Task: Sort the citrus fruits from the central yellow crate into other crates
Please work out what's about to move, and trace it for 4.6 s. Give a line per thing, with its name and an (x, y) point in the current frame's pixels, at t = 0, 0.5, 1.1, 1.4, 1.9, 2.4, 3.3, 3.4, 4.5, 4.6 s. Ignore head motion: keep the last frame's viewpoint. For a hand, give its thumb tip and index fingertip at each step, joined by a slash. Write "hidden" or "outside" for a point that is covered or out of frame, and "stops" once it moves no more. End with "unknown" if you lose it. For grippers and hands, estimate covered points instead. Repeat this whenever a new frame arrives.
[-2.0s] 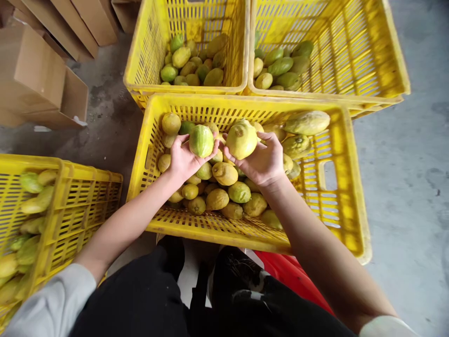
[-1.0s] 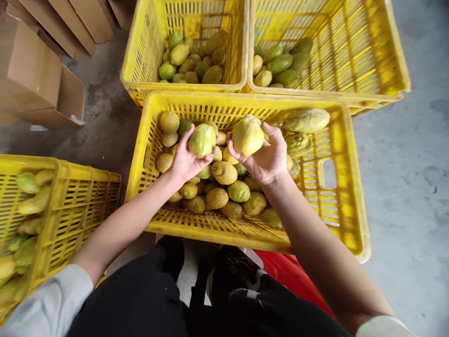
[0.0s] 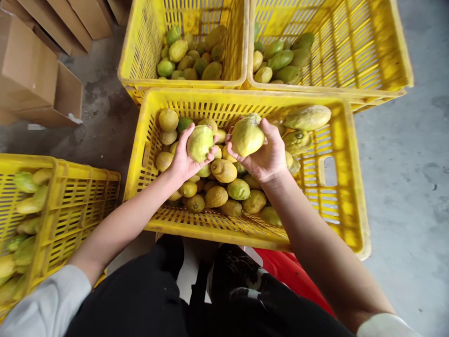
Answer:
large yellow citron: (248, 136) (262, 136) (256, 129) (267, 137) (265, 116) (266, 136) (259, 130) (268, 130) (250, 128) (251, 127)
left hand: (194, 123)/(210, 126) (191, 123)/(206, 122) (196, 127)/(207, 125) (202, 128)/(211, 128) (194, 126)/(208, 125) stops
right hand: (258, 115)/(248, 119) (277, 108)/(252, 119) (281, 117)/(265, 110) (285, 114)/(269, 115) (288, 111)/(268, 104) (276, 123)/(265, 118) (279, 122)/(263, 115) (284, 122)/(271, 113) (273, 115)/(255, 118) (275, 112)/(255, 117)

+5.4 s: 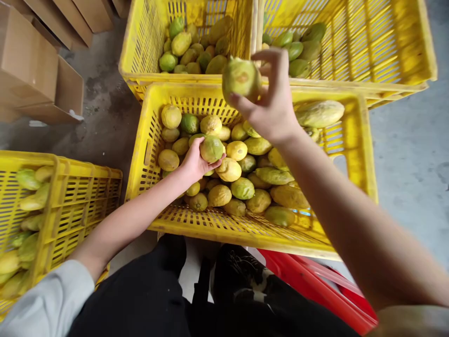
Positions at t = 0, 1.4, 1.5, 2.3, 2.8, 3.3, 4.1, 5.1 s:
small green-yellow citron: (212, 149) (287, 62) (279, 62) (270, 69) stops
pale yellow-green citron: hidden (204, 163) (204, 163) (204, 163) (204, 163) (204, 163) (204, 163) (211, 151)
bumpy yellow citron with green patch: (211, 125) (211, 125) (211, 125) (211, 125) (211, 125) (211, 125) (211, 125) (234, 133)
left hand: (204, 137)/(218, 139) (307, 59)/(319, 38) (300, 69)/(305, 51) (294, 98)/(269, 74) unknown
right hand: (234, 93)/(255, 60) (207, 69)/(208, 79) (206, 68)/(208, 78) (208, 70)/(212, 78) (209, 103)/(208, 93) (236, 128)/(235, 125) (227, 160)/(225, 156) (220, 149)/(225, 140)

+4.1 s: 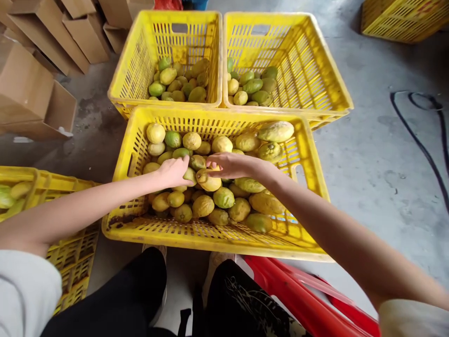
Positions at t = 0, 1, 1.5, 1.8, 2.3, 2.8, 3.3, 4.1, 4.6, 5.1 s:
pale yellow-green citron: (188, 176) (191, 163) (191, 128) (193, 134) (193, 145) (196, 146) (196, 142) (194, 150) (192, 148) (191, 145)
bumpy yellow citron with green patch: (222, 145) (211, 148) (242, 130) (235, 139) (227, 155) (235, 152) (237, 145) (233, 153) (235, 150) (229, 152)
left hand: (193, 182)/(186, 164) (197, 169)/(191, 153) (183, 104)/(202, 115) (183, 111)/(198, 123) (187, 127)/(204, 135) (193, 127)/(206, 134) (188, 131)/(204, 134) (189, 133)/(205, 138) (186, 135)/(203, 133) (184, 130)/(200, 134)
right hand: (207, 171)/(206, 168) (201, 162)/(205, 154) (251, 99)/(231, 117) (248, 123)/(234, 125) (229, 131)/(217, 139) (235, 130)/(224, 138) (239, 128)/(227, 135) (237, 133)/(224, 140) (241, 134)/(231, 136) (236, 134)/(226, 139)

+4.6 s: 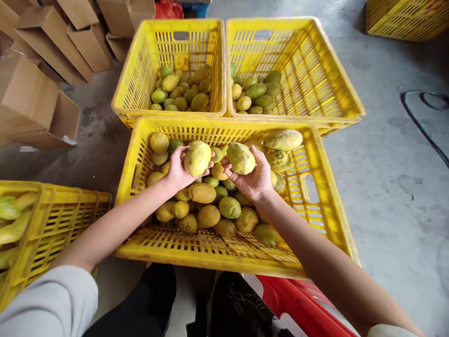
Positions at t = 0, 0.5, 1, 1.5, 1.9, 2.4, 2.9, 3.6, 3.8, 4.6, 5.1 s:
bumpy yellow citron with green patch: (241, 158) (235, 160) (242, 157) (239, 154) (238, 158) (245, 159) (231, 158) (238, 160) (235, 157) (238, 152) (241, 156)

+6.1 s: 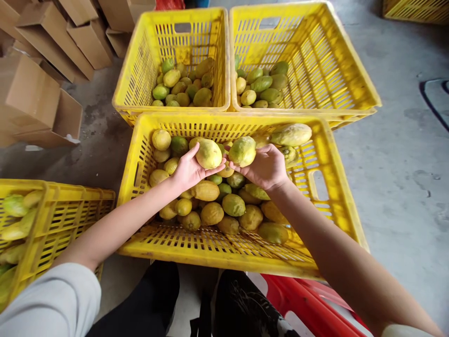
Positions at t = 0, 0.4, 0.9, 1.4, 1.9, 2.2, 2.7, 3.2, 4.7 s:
pale yellow-green citron: (208, 154) (208, 156) (209, 154) (208, 157) (201, 153) (203, 153) (200, 162) (207, 161) (203, 154)
bumpy yellow citron with green patch: (242, 152) (245, 155) (242, 150) (244, 154) (258, 159) (254, 160) (255, 158) (248, 150) (252, 155)
left hand: (200, 143)/(217, 144) (203, 144)/(215, 144) (200, 142)/(215, 141) (200, 142)/(216, 146) (195, 135)/(211, 144) (192, 140)/(210, 143) (195, 141)/(209, 148) (198, 145)/(211, 146) (194, 142)/(210, 140)
right hand: (254, 144)/(239, 145) (247, 147)/(237, 144) (256, 144)/(241, 140) (259, 136)/(239, 139) (268, 134)/(249, 140) (260, 139)/(247, 144) (261, 132)/(248, 143) (262, 139)/(251, 137) (260, 135)/(248, 138)

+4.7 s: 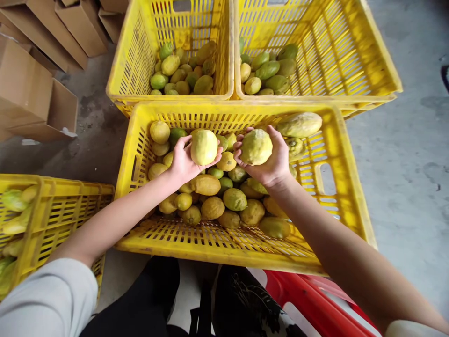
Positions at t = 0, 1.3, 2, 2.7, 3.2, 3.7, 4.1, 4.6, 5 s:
bumpy yellow citron with green patch: (256, 147) (248, 148) (257, 141) (244, 140) (242, 147) (243, 147) (240, 151) (244, 149) (240, 155)
left hand: (194, 134)/(211, 131) (189, 134)/(208, 132) (191, 124)/(207, 126) (205, 133)/(214, 129) (211, 136)/(217, 139) (206, 134)/(214, 135) (197, 132)/(210, 136) (197, 130)/(210, 133) (193, 129)/(208, 132)
right hand: (265, 125)/(251, 129) (247, 127)/(239, 136) (261, 118)/(239, 131) (257, 126)/(244, 131) (248, 133)/(241, 134) (243, 132)/(240, 133) (246, 136)/(240, 139) (245, 130)/(241, 135) (244, 137)/(238, 139)

